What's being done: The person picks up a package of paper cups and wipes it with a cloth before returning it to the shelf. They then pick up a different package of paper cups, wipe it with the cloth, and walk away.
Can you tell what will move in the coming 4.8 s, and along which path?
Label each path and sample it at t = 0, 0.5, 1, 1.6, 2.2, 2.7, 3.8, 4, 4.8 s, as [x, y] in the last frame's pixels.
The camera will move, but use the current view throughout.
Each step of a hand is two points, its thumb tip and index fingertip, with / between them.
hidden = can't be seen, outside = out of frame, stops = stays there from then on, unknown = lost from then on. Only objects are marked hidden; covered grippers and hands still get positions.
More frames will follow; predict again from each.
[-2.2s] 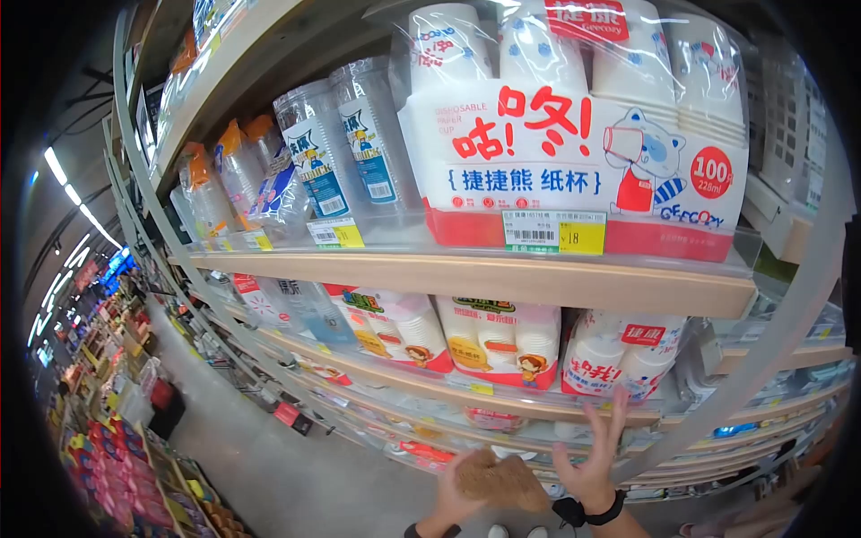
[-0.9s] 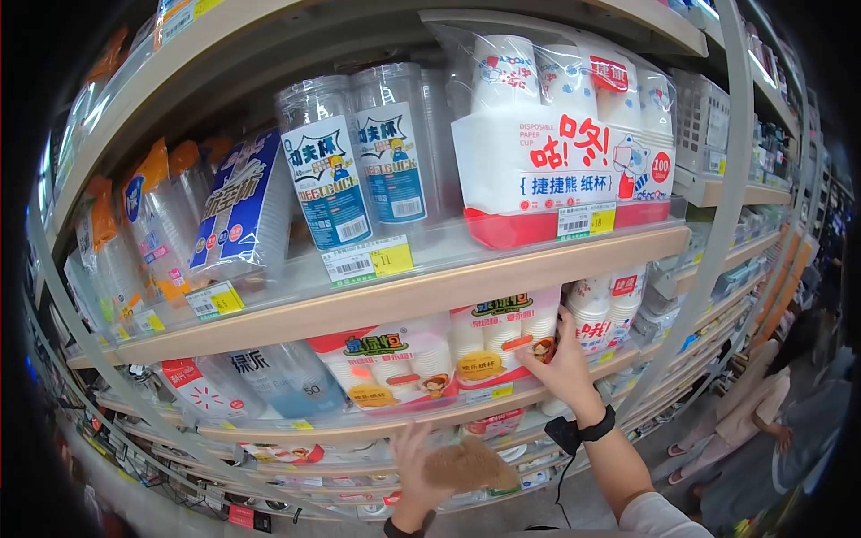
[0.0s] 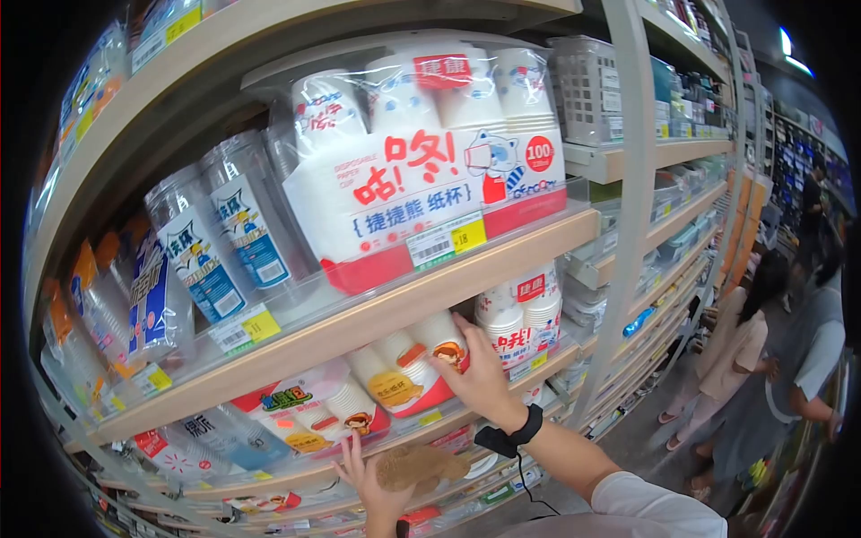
red and white pack of paper cups: [408, 360] [419, 361] [421, 368] [436, 374] [450, 388] [459, 395] [454, 503] [443, 519] outside
brown cloth: [418, 465] [421, 469] [422, 468] [424, 476] [433, 485] [439, 486] hidden hidden [395, 516]
left hand: [419, 471]/[390, 458] [420, 472]/[395, 457] [421, 475]/[394, 459] [422, 482]/[397, 463] [431, 488]/[401, 462] [429, 488]/[409, 471] outside/[429, 516] outside/[423, 534] outside
right hand: [436, 359]/[459, 317] [451, 355]/[473, 316] [461, 359]/[476, 320] [472, 365]/[481, 324] [495, 382]/[493, 343] [506, 400]/[502, 354] [498, 502]/[481, 463] [496, 480]/[473, 466] [397, 524]/[385, 513]

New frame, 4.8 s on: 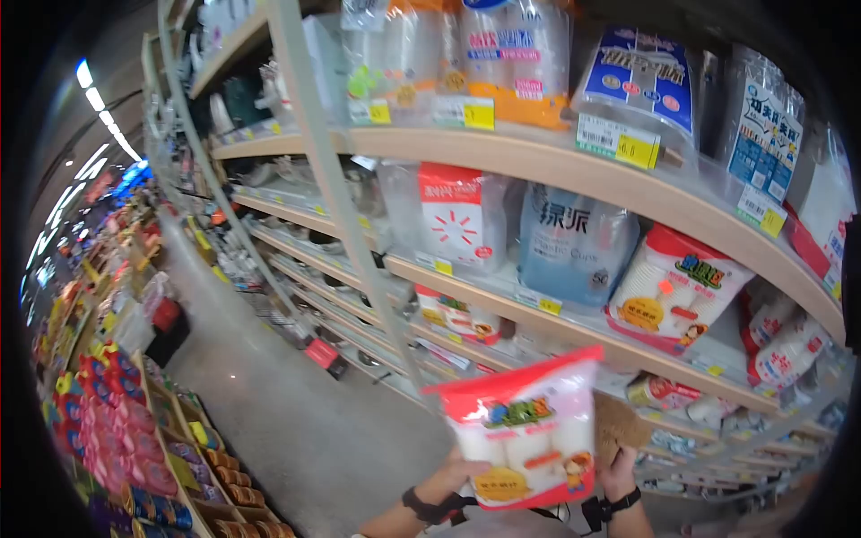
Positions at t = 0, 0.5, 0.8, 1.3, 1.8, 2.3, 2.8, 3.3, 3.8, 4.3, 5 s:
red and white pack of paper cups: [522, 433] [512, 412] [564, 414] [614, 442] [590, 446] [584, 441] [583, 430] [593, 457] [575, 463] [576, 461] [568, 461]
brown cloth: [618, 428] [558, 432] [581, 444] [650, 466] [679, 443] [634, 459] [617, 494] [659, 440] [628, 460] [623, 464] [616, 461]
left hand: [490, 471]/[498, 434] [498, 459]/[499, 419] [539, 466]/[540, 419] [581, 479]/[589, 433] [569, 476]/[577, 449] [570, 470]/[575, 444] [567, 463]/[557, 426] [577, 477]/[578, 443] [581, 482]/[585, 444] [567, 488]/[574, 452] [556, 482]/[567, 447]
right hand: [618, 436]/[605, 418] [546, 456]/[582, 410] [546, 463]/[589, 427] [634, 450]/[671, 423] [684, 447]/[687, 430] [614, 487]/[632, 454] [626, 496]/[625, 482] [649, 458]/[660, 429] [607, 493]/[611, 478] [615, 473]/[616, 454] [613, 468]/[612, 446]

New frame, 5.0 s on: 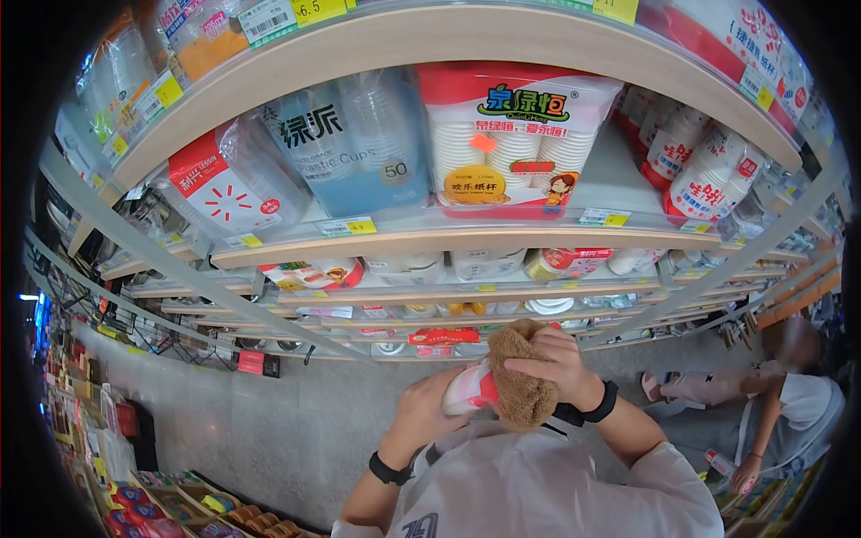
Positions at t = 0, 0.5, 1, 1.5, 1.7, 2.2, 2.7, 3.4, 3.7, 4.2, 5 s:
red and white pack of paper cups: [474, 385] [442, 368] [370, 375] [367, 371] [376, 365] [380, 362] [410, 362] [386, 363] [395, 345] [376, 354] [358, 375]
brown cloth: [522, 375] [487, 365] [406, 377] [419, 368] [438, 359] [437, 356] [486, 321] [498, 364] [498, 352] [502, 334] [429, 341]
left hand: [473, 412]/[465, 371] [442, 394]/[427, 355] [397, 390]/[390, 352] [392, 389]/[386, 352] [397, 384]/[392, 345] [410, 384]/[409, 346] [403, 390]/[393, 351] [364, 393]/[349, 360] [368, 379]/[355, 343] [384, 362]/[375, 336] [362, 342]/[371, 324]
right hand: [524, 381]/[506, 362] [483, 378]/[472, 351] [422, 388]/[393, 364] [432, 376]/[408, 363] [444, 366]/[432, 344] [438, 378]/[432, 332] [478, 340]/[480, 302] [453, 347]/[438, 313] [448, 349]/[440, 312] [465, 366]/[448, 302] [416, 357]/[392, 338]

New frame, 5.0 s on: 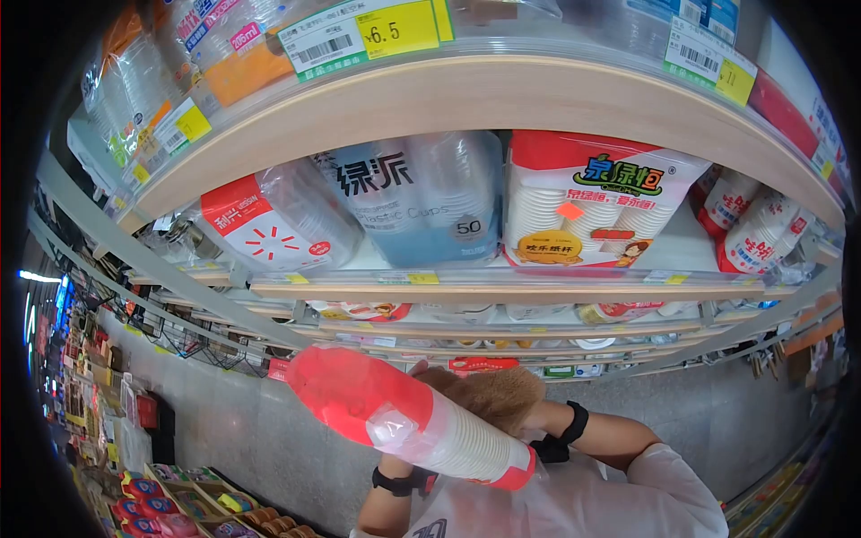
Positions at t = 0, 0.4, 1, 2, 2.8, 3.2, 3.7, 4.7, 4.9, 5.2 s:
red and white pack of paper cups: [408, 420] [394, 387] [428, 383] [629, 401] hidden hidden [632, 456] [679, 502] [720, 464] [695, 475]
brown cloth: [487, 397] [526, 393] [497, 406] [662, 431] [749, 433] [704, 434] [706, 436] [770, 460] [739, 478] [735, 477]
left hand: [414, 388]/[422, 368] [381, 422]/[386, 389] [418, 443]/[415, 404] [665, 437]/[674, 393] unknown
right hand: [474, 415]/[448, 390] [525, 408]/[499, 372] [482, 425]/[498, 358] [653, 449]/[649, 441] [743, 438]/[751, 422] [693, 432]/[682, 424] [689, 448]/[681, 434] [752, 482]/[764, 455] [738, 470]/[735, 447] [728, 468]/[731, 447]

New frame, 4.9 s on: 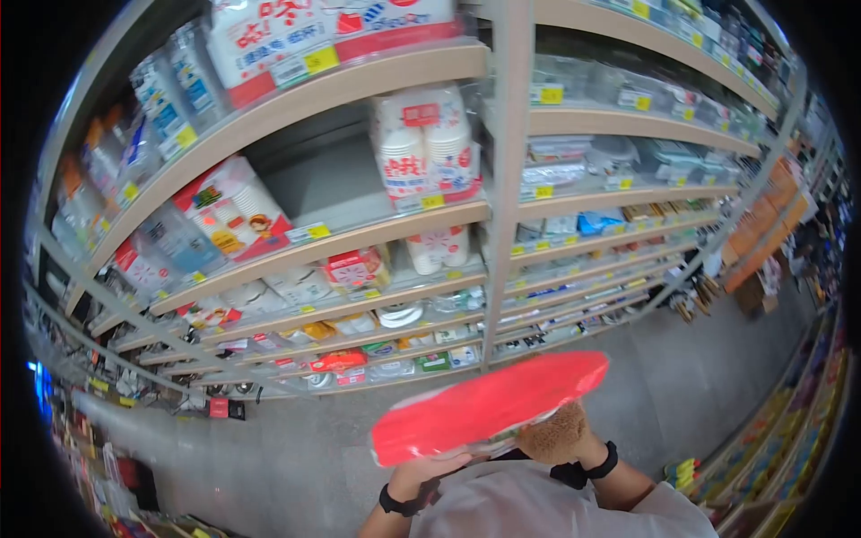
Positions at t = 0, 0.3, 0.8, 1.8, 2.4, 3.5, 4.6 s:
red and white pack of paper cups: [487, 410] [452, 423] [405, 414] [303, 387] [335, 366] [401, 379] [453, 365]
brown cloth: [553, 432] [525, 428] [527, 365] [424, 405] [442, 396] [476, 385] [519, 386]
left hand: [449, 461]/[440, 427] [436, 481]/[425, 447] unknown
right hand: [539, 420]/[530, 391] [498, 414]/[493, 387] [509, 364]/[481, 357] [418, 415]/[399, 394] [415, 399]/[416, 362] [447, 398]/[460, 339] [483, 410]/[498, 361]

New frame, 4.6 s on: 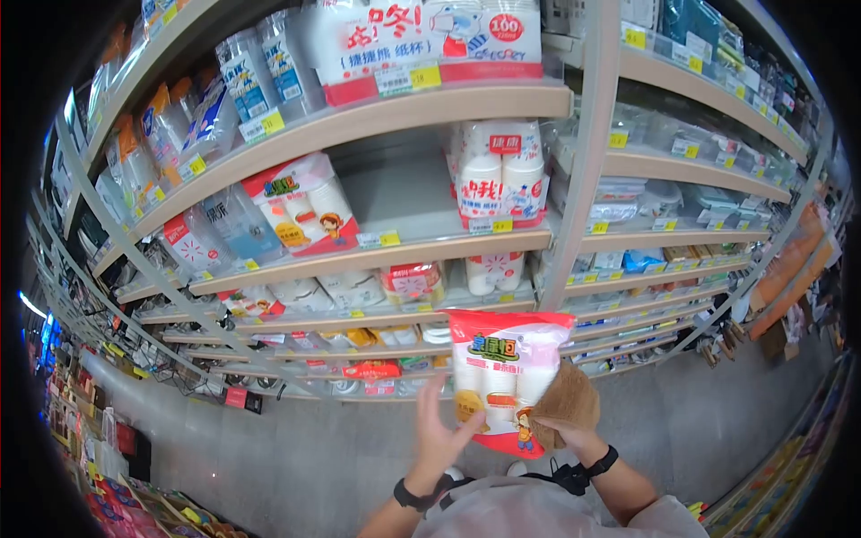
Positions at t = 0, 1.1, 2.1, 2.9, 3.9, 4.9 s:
red and white pack of paper cups: [506, 379] [450, 383] [373, 343] [394, 323] [408, 293] [405, 291]
brown cloth: [565, 403] [527, 439] [439, 365] [459, 364] [450, 335] [485, 347]
left hand: [480, 414]/[450, 378] [472, 460]/[461, 411] [350, 405]/[366, 366] [373, 367]/[377, 331] [421, 359]/[404, 324] [420, 347]/[393, 315]
right hand: [531, 423]/[547, 380] [518, 443]/[511, 398] [415, 369]/[455, 327] [420, 370]/[454, 337] [425, 352]/[419, 311] [478, 372]/[483, 329]

